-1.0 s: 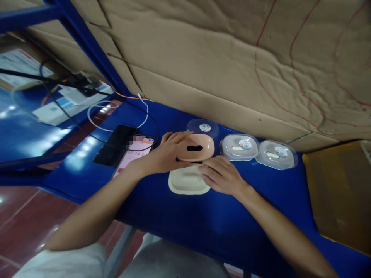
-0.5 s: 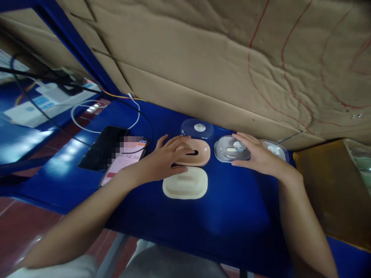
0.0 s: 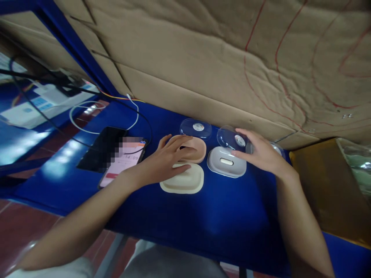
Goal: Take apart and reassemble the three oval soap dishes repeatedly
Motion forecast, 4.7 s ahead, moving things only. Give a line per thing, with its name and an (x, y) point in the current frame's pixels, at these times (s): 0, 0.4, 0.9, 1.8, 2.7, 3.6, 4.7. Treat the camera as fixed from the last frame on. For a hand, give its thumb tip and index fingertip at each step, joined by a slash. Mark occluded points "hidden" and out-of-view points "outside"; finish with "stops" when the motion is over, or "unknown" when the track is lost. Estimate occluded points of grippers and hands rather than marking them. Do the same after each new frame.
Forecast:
grey slotted soap tray: (227, 162) (227, 162) (227, 162) (223, 166) (226, 147) (228, 151) (223, 146)
clear oval lid with sticker: (234, 140) (228, 138) stops
right hand: (232, 153)/(234, 131) (227, 145)/(227, 133) (227, 146)/(225, 137) (226, 180)/(218, 170) (227, 161)/(222, 151) (229, 168)/(223, 156) (224, 157)/(220, 157)

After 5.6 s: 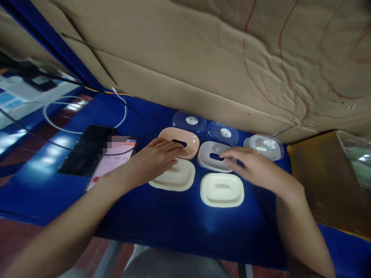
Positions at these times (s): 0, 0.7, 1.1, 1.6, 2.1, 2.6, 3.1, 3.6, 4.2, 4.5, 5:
grey slotted soap tray: (263, 148) (263, 148) (263, 148) (263, 148) (258, 170) (271, 155) (257, 166) stops
cream oval soap dish base: hidden hidden hidden hidden hidden (262, 186) (262, 186) (261, 196) (260, 197) (262, 196) (258, 200)
clear oval lid with sticker: (265, 145) (268, 151) (258, 142) (253, 142) stops
left hand: (175, 158)/(186, 155) (176, 159)/(186, 155) (176, 160)/(186, 155) (177, 160)/(186, 155) (179, 161)/(187, 154) (181, 161)/(188, 154) (178, 160)/(187, 156) (196, 187)/(206, 183) (196, 193)/(199, 194) (190, 179)/(200, 178) (184, 156)/(182, 130)
right hand: (228, 162)/(221, 159) (265, 163)/(259, 146) (256, 149)/(250, 141) (256, 156)/(252, 144) (258, 182)/(259, 170) (263, 165)/(270, 151) (252, 177)/(250, 164) (255, 203)/(254, 199) (254, 205)/(251, 194) (258, 186)/(253, 184) (239, 180)/(236, 167)

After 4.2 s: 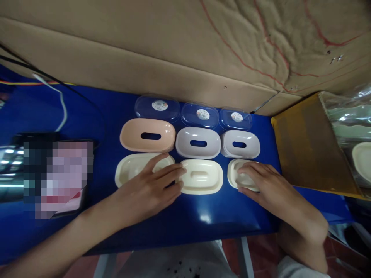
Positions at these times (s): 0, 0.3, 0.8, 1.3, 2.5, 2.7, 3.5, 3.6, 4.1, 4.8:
peach slotted soap tray: (148, 136) (148, 136) (148, 136) (150, 138) (139, 179) (138, 180) (135, 160) (132, 162) (130, 165) (138, 161)
clear oval lid with sticker: (158, 109) (158, 109) (158, 109) (158, 109) (158, 109) (158, 109) (155, 112) (157, 112) (142, 142) (143, 154)
left hand: (178, 187)/(181, 187) (166, 175)/(177, 171) (158, 150)/(147, 119) (156, 152)/(146, 122) (152, 199)/(133, 160) (150, 198)/(136, 161) (146, 169)/(140, 133) (142, 165)/(135, 130) (138, 160)/(120, 121) (138, 172)/(130, 131)
right hand: (241, 184)/(237, 174) (242, 166)/(238, 165) (222, 164)/(219, 151) (216, 163)/(214, 140) (167, 194)/(150, 166) (168, 188)/(149, 167) (162, 127)/(154, 103) (162, 127)/(154, 101) (152, 158)/(139, 117) (165, 170)/(150, 140)

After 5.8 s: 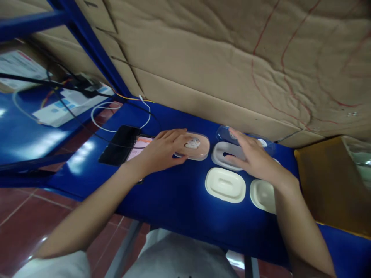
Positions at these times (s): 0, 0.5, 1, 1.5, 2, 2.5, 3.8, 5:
peach slotted soap tray: (191, 148) (190, 132) stops
grey slotted soap tray: (228, 156) (236, 160) (237, 165) (230, 184) (228, 183) (224, 172) (217, 167) (217, 161)
cream oval soap dish base: (225, 185) (225, 185) (225, 185) (226, 189) (226, 187) (222, 176) hidden hidden
clear oval lid with sticker: (191, 144) (190, 129) stops
clear oval lid with sticker: (231, 135) (231, 135) (231, 135) (231, 135) (231, 135) (231, 135) (232, 138) (218, 159)
left hand: (186, 156)/(193, 142) (219, 173)/(227, 153) (222, 172)/(228, 148) (213, 192)/(226, 166) (210, 192)/(227, 170) (208, 180)/(221, 160) (206, 180)/(217, 152) (209, 173)/(215, 141)
right hand: (222, 161)/(222, 134) (243, 164)/(240, 146) (243, 178)/(238, 153) (241, 203)/(237, 173) (240, 202)/(234, 175) (234, 188)/(231, 167) (236, 152)/(237, 138) (225, 176)/(221, 151)

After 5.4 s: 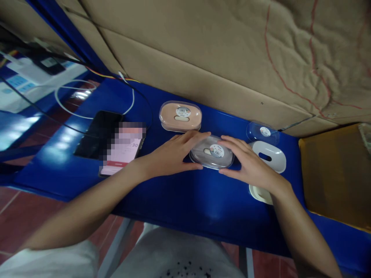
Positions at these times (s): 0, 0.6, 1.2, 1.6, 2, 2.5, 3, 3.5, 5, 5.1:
grey slotted soap tray: (211, 153) (211, 152) (211, 152) (210, 152) (210, 152) (210, 152) (217, 145) (225, 125) (222, 122) (222, 122)
grey slotted soap tray: (267, 157) (267, 157) (267, 157) (267, 157) (267, 157) (267, 157) (267, 157) (267, 157) (258, 158) (257, 158)
cream oval soap dish base: (264, 192) (264, 192) (264, 192) (264, 192) (264, 192) (264, 192) (264, 192) (299, 201) (232, 172) (232, 173)
clear oval lid with sticker: (212, 151) (213, 151) (212, 149) (211, 150) (211, 151) (211, 150) (219, 143) (226, 122) (223, 119) (223, 119)
left hand: (203, 166)/(211, 133) (206, 167)/(211, 130) (206, 163)/(212, 131) (205, 162)/(211, 131) (202, 162)/(210, 134) (200, 161)/(209, 135) (211, 156)/(223, 152) (218, 141)/(231, 132) (209, 189)/(223, 172) (210, 189)/(218, 172)
right hand: (221, 168)/(215, 142) (221, 168)/(216, 142) (221, 167)/(215, 141) (220, 167)/(215, 142) (220, 168)/(214, 142) (241, 165)/(244, 131) (273, 181)/(279, 160) (281, 196)/(286, 169) (258, 173)/(268, 150) (256, 173)/(266, 150)

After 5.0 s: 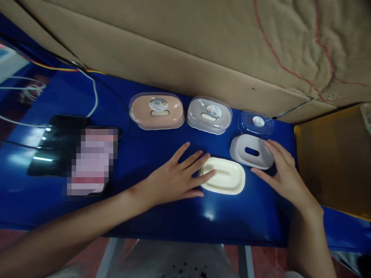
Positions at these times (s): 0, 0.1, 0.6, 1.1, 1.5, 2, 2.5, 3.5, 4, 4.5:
grey slotted soap tray: (252, 152) (251, 152) (241, 163) (220, 184) (214, 181) (213, 180) (212, 182) (209, 173) stops
cream oval soap dish base: (222, 176) (222, 176) (219, 183) hidden hidden hidden hidden hidden hidden hidden
clear oval lid with sticker: (256, 124) (256, 124) (256, 124) (256, 124) (256, 124) (256, 124) (256, 124) (254, 132) (244, 154) (210, 171)
left hand: (201, 191)/(215, 172) (202, 192)/(210, 173) (203, 193)/(209, 172) (203, 195)/(220, 176) (201, 194)/(216, 172) (202, 195)/(215, 170) (198, 196)/(214, 173) (197, 186)/(210, 162) (196, 187)/(209, 154) (198, 188)/(208, 154)
right hand: (253, 168)/(263, 142) (251, 169)/(261, 143) (243, 181)/(256, 149) (222, 205)/(228, 169) (217, 197)/(223, 169) (218, 203)/(222, 168) (220, 198)/(215, 174) (253, 148)/(263, 129) (237, 173)/(252, 143) (210, 192)/(217, 162)

